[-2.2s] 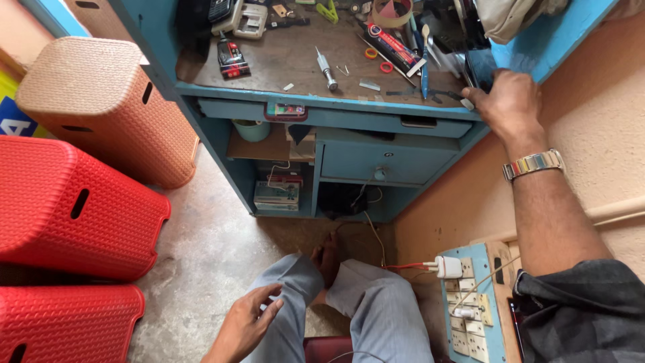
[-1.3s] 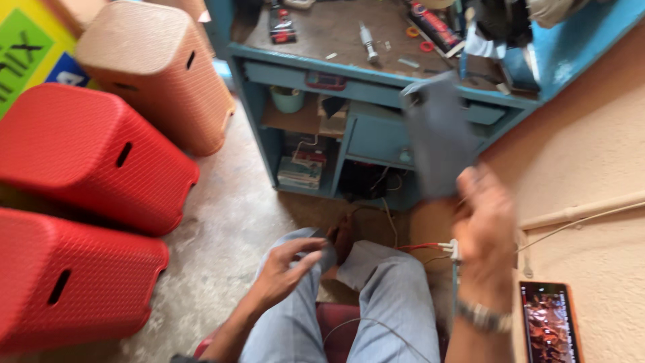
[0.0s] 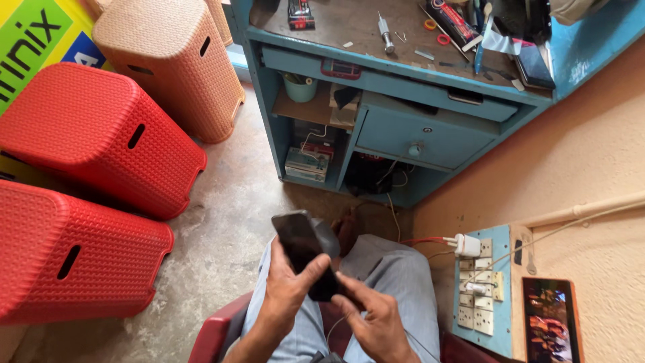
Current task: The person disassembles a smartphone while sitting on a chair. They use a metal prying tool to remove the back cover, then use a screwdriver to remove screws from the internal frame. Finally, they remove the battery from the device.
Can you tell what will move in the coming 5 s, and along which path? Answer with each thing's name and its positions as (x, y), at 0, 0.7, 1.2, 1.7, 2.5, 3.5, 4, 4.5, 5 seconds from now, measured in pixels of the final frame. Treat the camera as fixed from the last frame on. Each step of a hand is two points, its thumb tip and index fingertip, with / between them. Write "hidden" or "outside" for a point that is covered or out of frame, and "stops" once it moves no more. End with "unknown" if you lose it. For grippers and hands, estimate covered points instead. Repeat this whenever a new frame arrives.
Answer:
black smartphone: (305, 254) (281, 252) (280, 252) (283, 251) (322, 285) (282, 267) (289, 273) stops
metal prying tool: (443, 38) (443, 38) (439, 22) (469, 13) (441, 294) (357, 294) (357, 307) (354, 300) (351, 297)
left hand: (323, 259)/(300, 229) (286, 244)/(286, 225) (284, 244)/(280, 222) (289, 243)/(284, 219) (335, 286)/(322, 251) (299, 264)/(269, 239) (310, 271)/(259, 247) (311, 271)/(261, 245) (311, 269)/(261, 241)
right hand: (336, 303)/(340, 274) (464, 101)/(461, 94) (457, 48)/(466, 41) (484, 28)/(480, 22) (399, 299)/(397, 294) (320, 296)/(317, 290) (321, 305)/(320, 301) (319, 302)/(318, 299) (316, 298)/(317, 296)

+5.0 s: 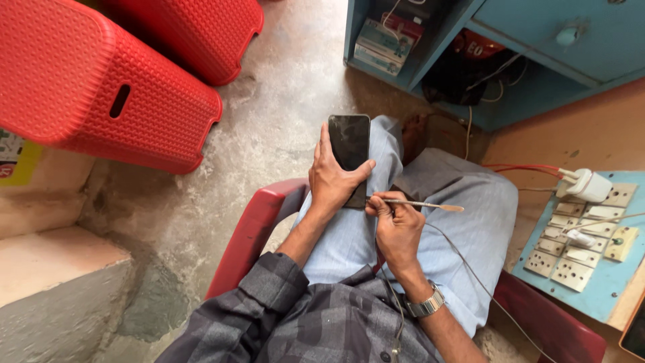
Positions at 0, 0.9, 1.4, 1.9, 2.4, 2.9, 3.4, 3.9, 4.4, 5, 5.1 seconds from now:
black smartphone: (350, 159) (350, 158) (351, 157) (352, 158) (410, 164) (394, 162) (378, 201) (356, 204) (367, 211) (386, 207) (386, 207)
metal prying tool: (416, 204) (439, 125) (433, 127) (429, 161) (434, 185) (468, 189) (556, 295) outside outside outside outside
orange smartphone: (636, 333) (636, 333) (636, 333) (636, 333) (636, 333) (636, 333) (636, 333) (636, 333) outside outside outside
gray phone cable with black plug: (469, 267) (469, 267) (469, 267) (469, 267) (469, 267) (469, 267) (469, 267) (469, 267) (494, 309) (494, 313) (498, 314)
left hand: (373, 164)/(320, 121) (373, 169)/(322, 121) (374, 170)/(322, 123) (367, 161)/(331, 124) (389, 185)/(398, 158) (383, 182)/(387, 153) (368, 189)/(366, 170) (345, 191)/(333, 169) (354, 184)/(341, 153) outside outside
right hand: (375, 196)/(374, 194) (393, 120)/(391, 120) (387, 122)/(386, 123) (410, 133)/(403, 127) (418, 165)/(402, 157) (452, 179)/(435, 163) (561, 338)/(565, 326) outside outside outside outside/(643, 361)

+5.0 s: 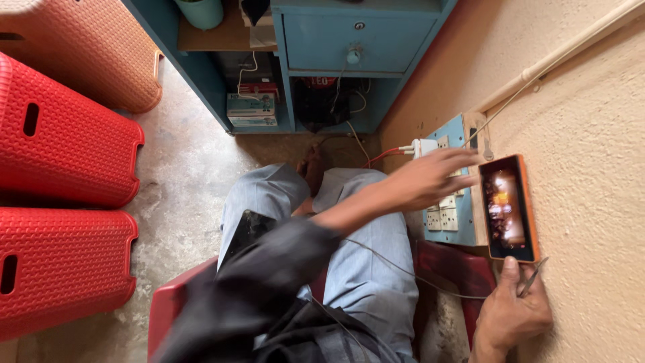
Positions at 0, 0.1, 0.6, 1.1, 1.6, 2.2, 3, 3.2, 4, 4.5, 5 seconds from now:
black smartphone: (249, 234) (249, 234) (249, 234) (249, 234) (249, 234) (249, 234) (249, 234) (249, 234) (240, 250) (260, 250) (247, 237)
metal prying tool: (531, 279) (530, 278) (520, 288) (482, 332) (498, 295) (513, 280) (484, 241) (480, 239) (370, 249) (308, 214) (327, 191)
orange smartphone: (508, 209) (508, 210) (511, 213) (458, 217) (451, 224) (523, 214) (500, 198) (503, 198) (518, 201) stops
gray phone cable with black plug: (418, 278) (420, 277) (427, 274) (410, 296) (405, 296) (426, 274) (421, 280) (418, 279) (437, 287) stops
left hand: (474, 183)/(476, 161) (516, 162)/(515, 144) (509, 168)/(507, 150) (424, 162)/(446, 143) (429, 188)/(441, 169) (494, 181)/(510, 146) (487, 169)/(485, 158) (486, 169)/(480, 159) (246, 210)/(236, 185) (260, 252)/(257, 235) (257, 219)/(257, 192)
right hand: (509, 262)/(512, 260) (508, 262)/(510, 260) (504, 276)/(520, 275) (469, 287)/(483, 277) (457, 304)/(484, 268) (491, 268)/(570, 267) (487, 250)/(540, 234) (485, 255)/(540, 233) (353, 252)/(351, 246) (295, 229)/(293, 225) (318, 197)/(299, 206)

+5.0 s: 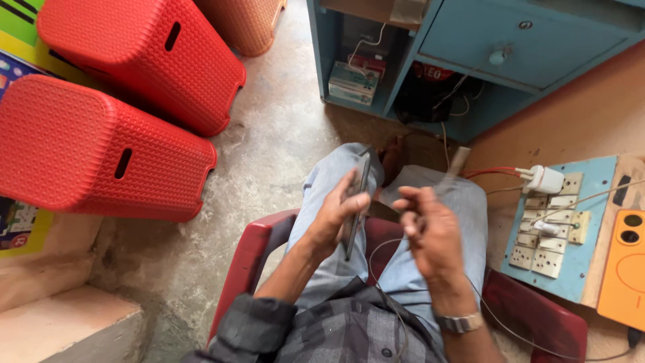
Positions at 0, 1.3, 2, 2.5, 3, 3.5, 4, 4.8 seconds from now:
black smartphone: (356, 207) (441, 196) (458, 200) (478, 212) (487, 217) (431, 234) (448, 223) (463, 221)
metal prying tool: (441, 187) (514, 270) (467, 274) (508, 212) (507, 207) (463, 238) hidden hidden
pale blue string with ejector pin: (451, 91) (451, 91) (451, 91) (451, 91) (451, 91) (461, 65) (448, 98) (472, 105)
left hand: (367, 193)/(359, 165) (464, 204)/(423, 164) (471, 220)/(456, 152) (482, 237)/(465, 170) (498, 245)/(496, 170) (458, 79)/(442, 64) (449, 132)/(441, 131) (455, 160)/(463, 157)
right hand: (430, 190)/(404, 192) (476, 247)/(476, 247) (496, 253)/(487, 238) (490, 225)/(471, 212) (491, 227)/(464, 219) (455, 218)/(441, 232) (499, 192)/(483, 201) unknown

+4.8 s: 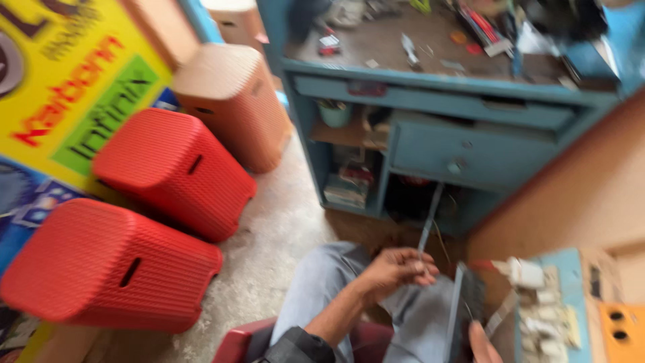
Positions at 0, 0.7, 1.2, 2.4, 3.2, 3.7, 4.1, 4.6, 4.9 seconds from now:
black smartphone: (448, 329) (458, 326) (457, 328) (453, 327) (454, 329) (451, 277) (421, 95) (421, 56) (444, 96)
metal prying tool: hidden (488, 319) (490, 323) (489, 331) (492, 341) (491, 281) (458, 69) (453, 41) (490, 73)
pale blue string with ejector pin: (431, 214) (441, 229) (443, 232) (441, 233) hidden hidden hidden hidden hidden
left hand: (422, 264)/(431, 261) (438, 278)/(443, 277) (441, 280)/(445, 275) (435, 284)/(437, 282) (433, 282)/(437, 286) (433, 230)/(432, 237) (396, 58)/(392, 69) (374, 28)/(371, 39) (386, 47)/(383, 64)

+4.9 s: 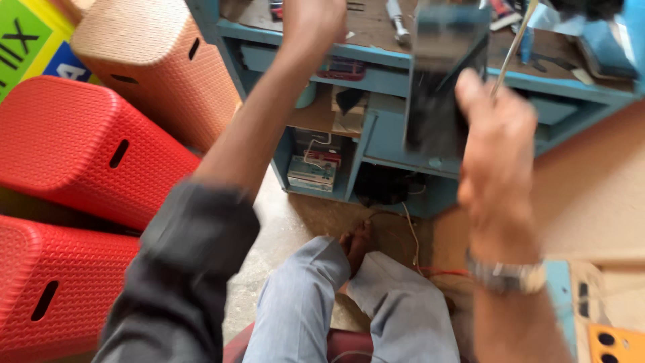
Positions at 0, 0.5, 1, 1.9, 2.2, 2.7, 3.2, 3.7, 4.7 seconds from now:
black smartphone: (444, 79) (424, 298) (410, 300) (413, 301) (411, 304) (414, 301) stops
metal prying tool: (513, 48) (496, 263) outside outside outside outside outside outside outside
left hand: outside/(356, 23) (447, 295)/(428, 257) (436, 311)/(408, 266) (438, 314)/(398, 263) (439, 312)/(392, 264) stops
right hand: (465, 80)/(461, 111) (447, 331)/(443, 321) outside outside (450, 362)/outside (446, 362)/outside outside outside (441, 359)/outside

